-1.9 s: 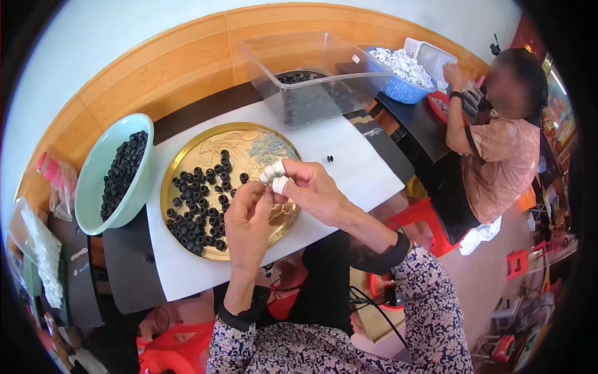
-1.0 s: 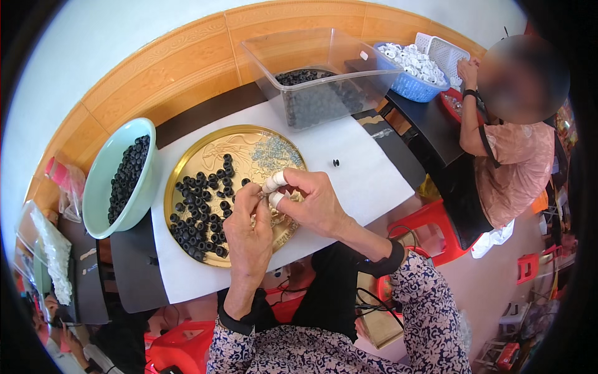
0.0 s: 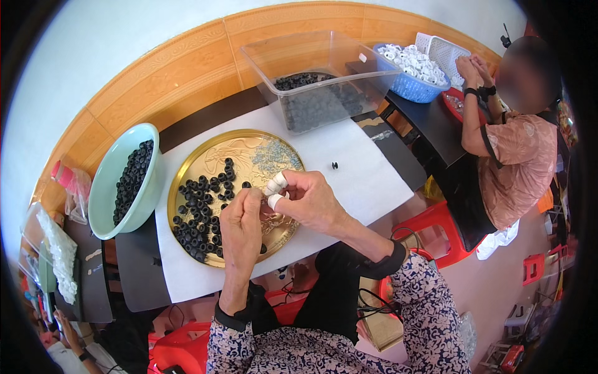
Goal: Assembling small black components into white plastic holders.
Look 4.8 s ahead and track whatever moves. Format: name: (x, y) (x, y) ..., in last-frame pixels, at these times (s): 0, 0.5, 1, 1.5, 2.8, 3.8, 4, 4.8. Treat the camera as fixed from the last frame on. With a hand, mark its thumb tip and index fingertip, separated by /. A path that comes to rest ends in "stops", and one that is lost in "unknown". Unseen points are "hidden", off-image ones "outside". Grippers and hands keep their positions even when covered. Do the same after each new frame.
tangle of small metal springs: (264, 193) (267, 199) (262, 199) (260, 200) (255, 208) (261, 204) (260, 203) (249, 186)
left hand: (259, 197)/(264, 196) (265, 208)/(262, 189) (262, 203)/(268, 201) (260, 209)/(253, 192) (249, 209)/(260, 212) (253, 211)/(253, 199) (255, 212)/(256, 205) (241, 194)/(257, 203)
right hand: (274, 202)/(273, 199) (275, 189)/(274, 194) (269, 200)/(263, 195) (266, 200)/(263, 194) (265, 210)/(261, 207) (272, 198)/(267, 199) (272, 195)/(266, 195) (258, 180)/(250, 178)

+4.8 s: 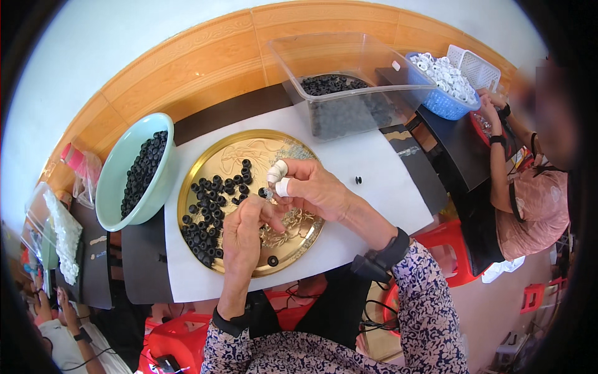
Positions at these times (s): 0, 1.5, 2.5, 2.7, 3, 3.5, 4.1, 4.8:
left hand: (259, 201)/(275, 212) (259, 202)/(262, 192) (262, 206)/(263, 201) (264, 202)/(266, 199) (264, 206)/(263, 193) (267, 206)/(268, 200) (265, 204)/(265, 204) (264, 212)/(264, 196)
right hand: (279, 188)/(270, 185) (280, 190)/(274, 186) (280, 199)/(274, 193) (282, 199)/(276, 192) (280, 199)/(273, 192) (279, 201)/(273, 195) stops

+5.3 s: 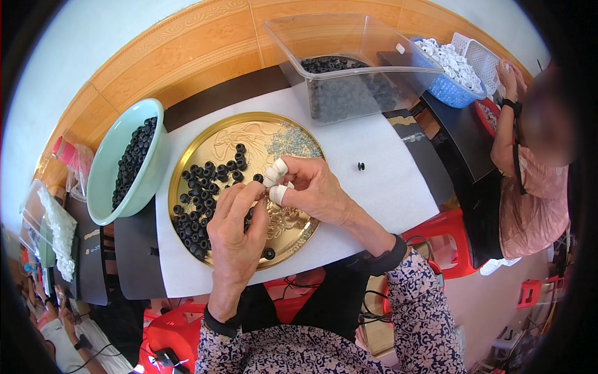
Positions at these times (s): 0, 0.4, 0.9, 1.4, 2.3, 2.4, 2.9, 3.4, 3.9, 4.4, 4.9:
black plastic ring: (258, 179) (258, 179) (258, 179) (258, 179) (262, 179) (261, 181) (236, 271) (257, 286) (252, 284) (252, 275) (253, 275)
left hand: (258, 205)/(259, 187) (261, 206)/(258, 194) (229, 205)/(231, 195) (201, 254)/(205, 244) (207, 266)/(212, 258) (211, 267)/(218, 260) (225, 268)/(234, 260) (257, 290)/(262, 274) (249, 288)/(254, 273) (249, 279)/(254, 265) (249, 279)/(256, 268)
right hand: (273, 191)/(268, 186) (273, 192)/(267, 187) (276, 184)/(272, 174) (279, 177)/(275, 168) (269, 187)/(265, 175) (269, 192)/(265, 177) (245, 281)/(242, 262) (266, 291)/(266, 282) (273, 227)/(268, 220) (277, 221)/(272, 210) (266, 221)/(268, 215)

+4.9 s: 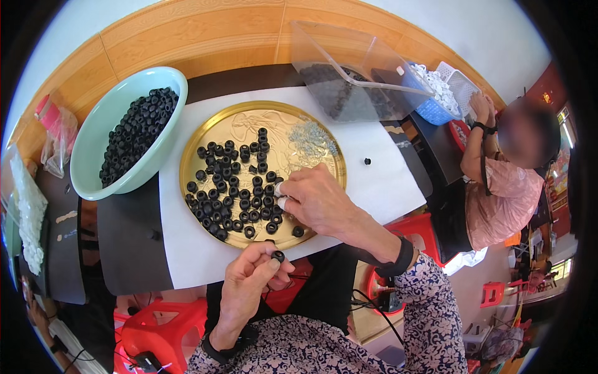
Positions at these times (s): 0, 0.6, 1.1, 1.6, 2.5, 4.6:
black plastic ring: (278, 256) (279, 249) (280, 233) (281, 236) (270, 258) (269, 251)
left hand: (272, 261)/(278, 250) (273, 252)/(282, 247) (276, 237)/(285, 229) (279, 241)/(282, 228) (268, 265)/(270, 249) (266, 257)/(272, 240)
right hand: (288, 203)/(289, 198) (289, 217)/(285, 209) (293, 224)/(287, 215) (293, 225)/(288, 215) (280, 178)/(279, 172) (284, 255)/(270, 237)

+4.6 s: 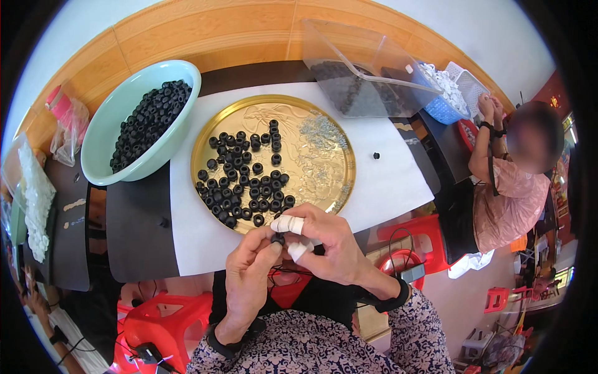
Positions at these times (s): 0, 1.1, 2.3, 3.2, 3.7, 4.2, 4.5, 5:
black plastic ring: (278, 239) (291, 243) (295, 241) (298, 239) hidden hidden hidden hidden
black plastic ring: (255, 147) (255, 147) (255, 147) (255, 147) (255, 147) (255, 145) (257, 146) (269, 226)
left hand: (274, 246)/(281, 230) (280, 238)/(295, 230) (287, 232)/(300, 251) (280, 236)/(301, 243) (282, 238)/(300, 245) (292, 248)/(306, 252) (292, 248)/(306, 249) (266, 232)/(273, 218)
right hand: (292, 244)/(280, 225) (289, 251)/(289, 228) (289, 245)/(293, 225) (295, 244)/(295, 227) (390, 75)/(390, 69) (269, 145)/(262, 135) (267, 154)/(264, 143) (281, 231)/(268, 216)

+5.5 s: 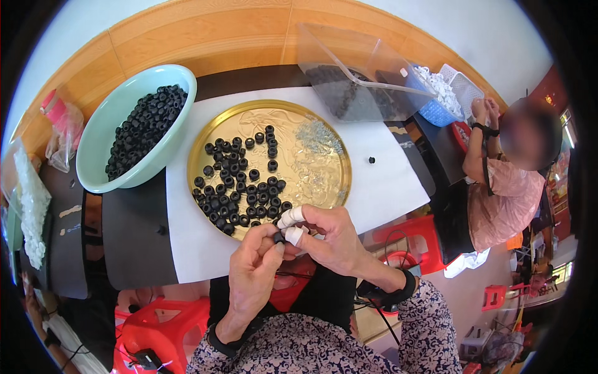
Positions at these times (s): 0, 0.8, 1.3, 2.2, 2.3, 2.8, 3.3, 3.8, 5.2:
black plastic ring: (278, 237) (280, 247) (279, 246) (272, 230) (272, 233) (268, 233) (265, 234) (266, 239) (274, 241)
left hand: (278, 244)/(280, 228) (278, 252)/(283, 241) (276, 252)/(282, 239) (270, 234)/(279, 223) (272, 237)/(279, 224) (271, 237)/(275, 223) (264, 237)/(273, 224) (264, 246)/(269, 231) (270, 248)/(275, 233)
right hand: (291, 233)/(286, 226) (295, 174)/(290, 168) (287, 179)/(287, 170) (281, 218)/(275, 210) (277, 221)/(270, 213) (268, 232)/(266, 222) (281, 229)/(273, 221) (265, 218)/(263, 217) (291, 238)/(280, 228)

